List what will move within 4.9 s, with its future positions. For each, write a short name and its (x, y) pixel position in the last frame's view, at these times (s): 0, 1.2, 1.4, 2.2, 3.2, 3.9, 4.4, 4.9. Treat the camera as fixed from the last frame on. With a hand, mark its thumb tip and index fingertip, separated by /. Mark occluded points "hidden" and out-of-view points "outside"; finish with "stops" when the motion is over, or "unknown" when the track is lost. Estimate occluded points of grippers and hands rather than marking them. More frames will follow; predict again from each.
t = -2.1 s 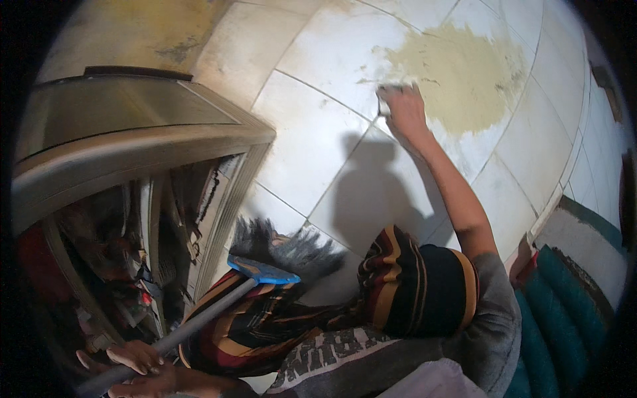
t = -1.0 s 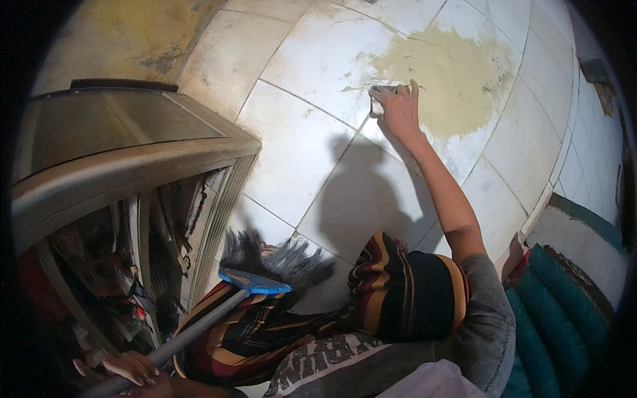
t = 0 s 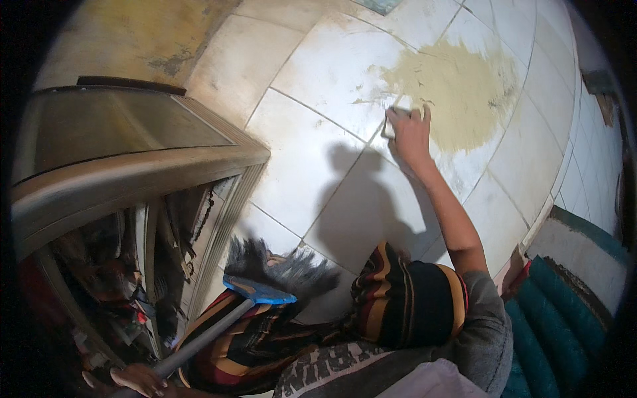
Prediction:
small flat rectangular scraper: (396, 122) (392, 121) (390, 93) (389, 108) (389, 121) (381, 117) (384, 104) (398, 144)
broom with blue head and grey handle: (247, 303) (253, 308) (247, 311) (251, 315) (257, 332) (253, 319) (268, 310) (276, 314)
right hand: (397, 131)/(393, 112) (395, 128)/(385, 108) (391, 108)/(386, 92) (388, 111)/(382, 98) (389, 129)/(382, 107) (380, 124)/(373, 102) (386, 123)/(376, 102) (398, 142)/(390, 127)

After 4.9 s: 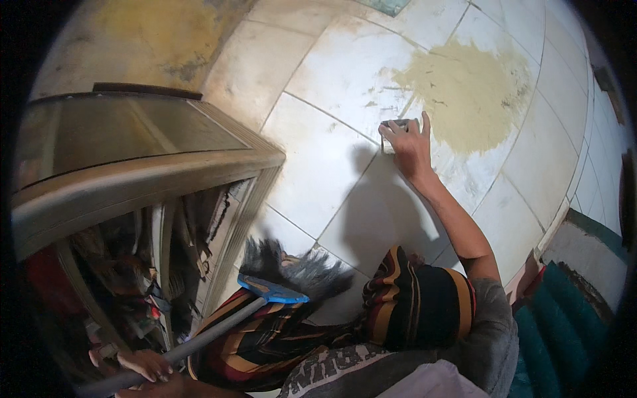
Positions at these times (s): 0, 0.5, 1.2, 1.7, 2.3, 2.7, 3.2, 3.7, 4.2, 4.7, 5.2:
small flat rectangular scraper: (393, 135) (385, 92) (385, 97) (386, 106) (383, 104) (384, 94) (390, 103) (390, 113) (389, 91) (389, 73) (380, 66)
broom with blue head and grey handle: (260, 302) (247, 267) (242, 274) (253, 284) (243, 288) (251, 283) (253, 282) (247, 282) (245, 281) (239, 280) (228, 286)
left hand: outside/(87, 344) (101, 373)/(75, 318) (105, 378)/(75, 325) (114, 384)/(97, 351) (107, 384)/(86, 335) (114, 385)/(86, 333) (108, 365)/(97, 327) (109, 374)/(102, 326) (100, 381)/(103, 333) (99, 379)/(78, 321) (90, 386)/(73, 330)
right hand: (394, 133)/(384, 118) (392, 103)/(379, 88) (391, 107)/(383, 95) (394, 115)/(380, 99) (388, 113)/(378, 95) (387, 104)/(381, 91) (392, 107)/(387, 95) (395, 115)/(388, 106) (392, 97)/(387, 90) (389, 82)/(385, 69) (381, 76)/(375, 59)

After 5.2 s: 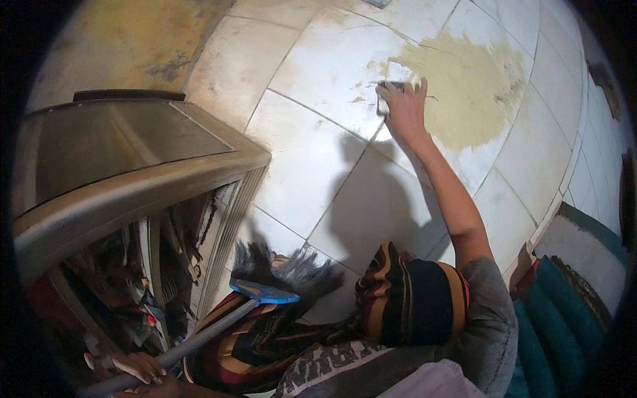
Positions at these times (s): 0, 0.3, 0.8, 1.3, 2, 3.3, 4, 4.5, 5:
small flat rectangular scraper: (388, 98) (389, 119) (396, 116) (402, 127) (416, 110) (402, 110) (390, 98) (392, 135) (384, 140)
broom with blue head and grey handle: (251, 304) (263, 294) (261, 303) (265, 297) (273, 310) (260, 305) (256, 303) (263, 312) (257, 319)
left hand: outside/(96, 348) (119, 385)/(96, 327) (123, 397)/(145, 367) (125, 380)/(136, 350) outside/(162, 376) (124, 389)/(103, 335) (127, 393)/(128, 350) (131, 393)/(112, 342) outside/(112, 360)
right hand: (389, 107)/(384, 91) (389, 125)/(383, 107) (398, 118)/(397, 108) (404, 128)/(402, 120) (420, 120)/(415, 110) (406, 114)/(398, 100) (394, 113)/(386, 97) (394, 142)/(385, 126) (388, 144)/(377, 128)

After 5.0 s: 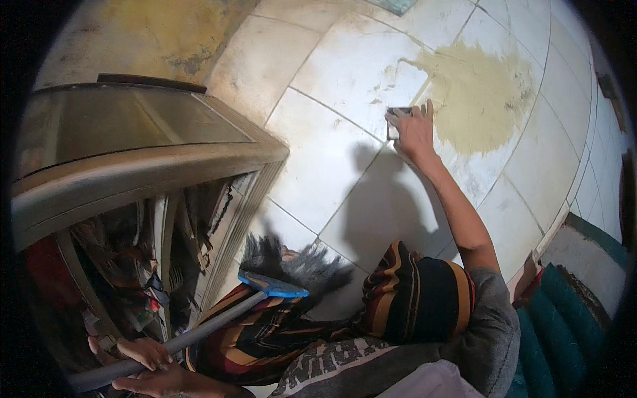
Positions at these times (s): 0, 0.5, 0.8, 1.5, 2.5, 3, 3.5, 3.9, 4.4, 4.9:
small flat rectangular scraper: (397, 122) (391, 118) (392, 111) (384, 121) (371, 125) (387, 138) (408, 158) (460, 212) (452, 207) (468, 224)
broom with blue head and grey handle: (260, 296) (254, 299) (258, 314) (256, 307) (257, 273) (260, 293) (270, 336) (292, 327) (305, 320) (331, 309)
left hand: (114, 379)/(99, 331) (116, 386)/(103, 352) outside/(119, 382) outside/(122, 361) (126, 342)/(122, 314) (128, 359)/(126, 329) outside/(123, 385) outside/(150, 382) outside/(152, 366) outside/(179, 377)
right hand: (401, 127)/(390, 111) (397, 128)/(384, 112) (399, 118)/(386, 103) (388, 130)/(380, 116) (379, 137)/(365, 120) (389, 146)/(379, 130) (409, 161)/(403, 143) (462, 217)/(456, 199) (454, 218)/(449, 196) (467, 230)/(466, 208)

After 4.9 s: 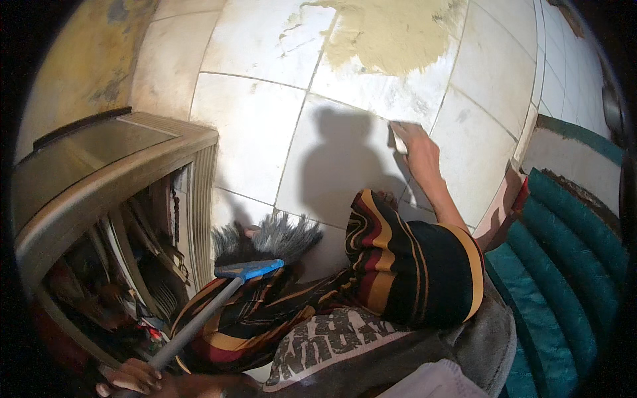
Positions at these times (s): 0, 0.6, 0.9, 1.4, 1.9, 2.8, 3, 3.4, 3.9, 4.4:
small flat rectangular scraper: (402, 136) (418, 140) (424, 126) (423, 136) (415, 128) (416, 108) (422, 99) (425, 100) (426, 106) (425, 116)
broom with blue head and grey handle: (237, 282) (242, 262) (245, 263) (243, 269) (235, 264) (232, 277) (237, 265) (231, 253) (238, 255) (243, 263)
left hand: outside/(100, 378) (108, 393)/(91, 345) (108, 396)/(90, 343) outside/(88, 354) (105, 397)/(83, 343) outside/(92, 369) (107, 392)/(86, 342) (104, 393)/(83, 343) (94, 389)/(77, 336) (100, 392)/(80, 340)
right hand: (405, 143)/(392, 118) (426, 142)/(415, 124) (428, 135)/(419, 117) (429, 143)/(415, 120) (422, 134)/(408, 117) (427, 115)/(408, 97) (436, 109)/(417, 92) (440, 115)/(417, 98) (439, 120)/(419, 104) (436, 128)/(418, 110)

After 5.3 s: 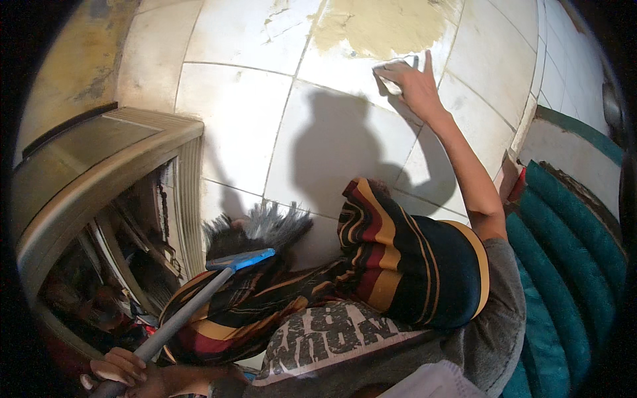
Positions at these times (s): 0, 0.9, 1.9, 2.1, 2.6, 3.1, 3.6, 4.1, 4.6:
small flat rectangular scraper: (390, 79) (388, 73) (408, 101) (422, 59) (429, 93) (437, 77) (513, 140) (508, 119) (510, 111)
broom with blue head and grey handle: (228, 273) (218, 297) (218, 324) (224, 314) (242, 346) (252, 320) (298, 304) (343, 313) (323, 310)
right hand: (404, 95)/(383, 76) (400, 90)/(383, 65) (419, 108)/(401, 80) (433, 81)/(414, 54) (439, 100)/(422, 76) (445, 86)/(432, 61) (515, 135)/(519, 136) (510, 118)/(524, 117) (508, 109)/(522, 103)

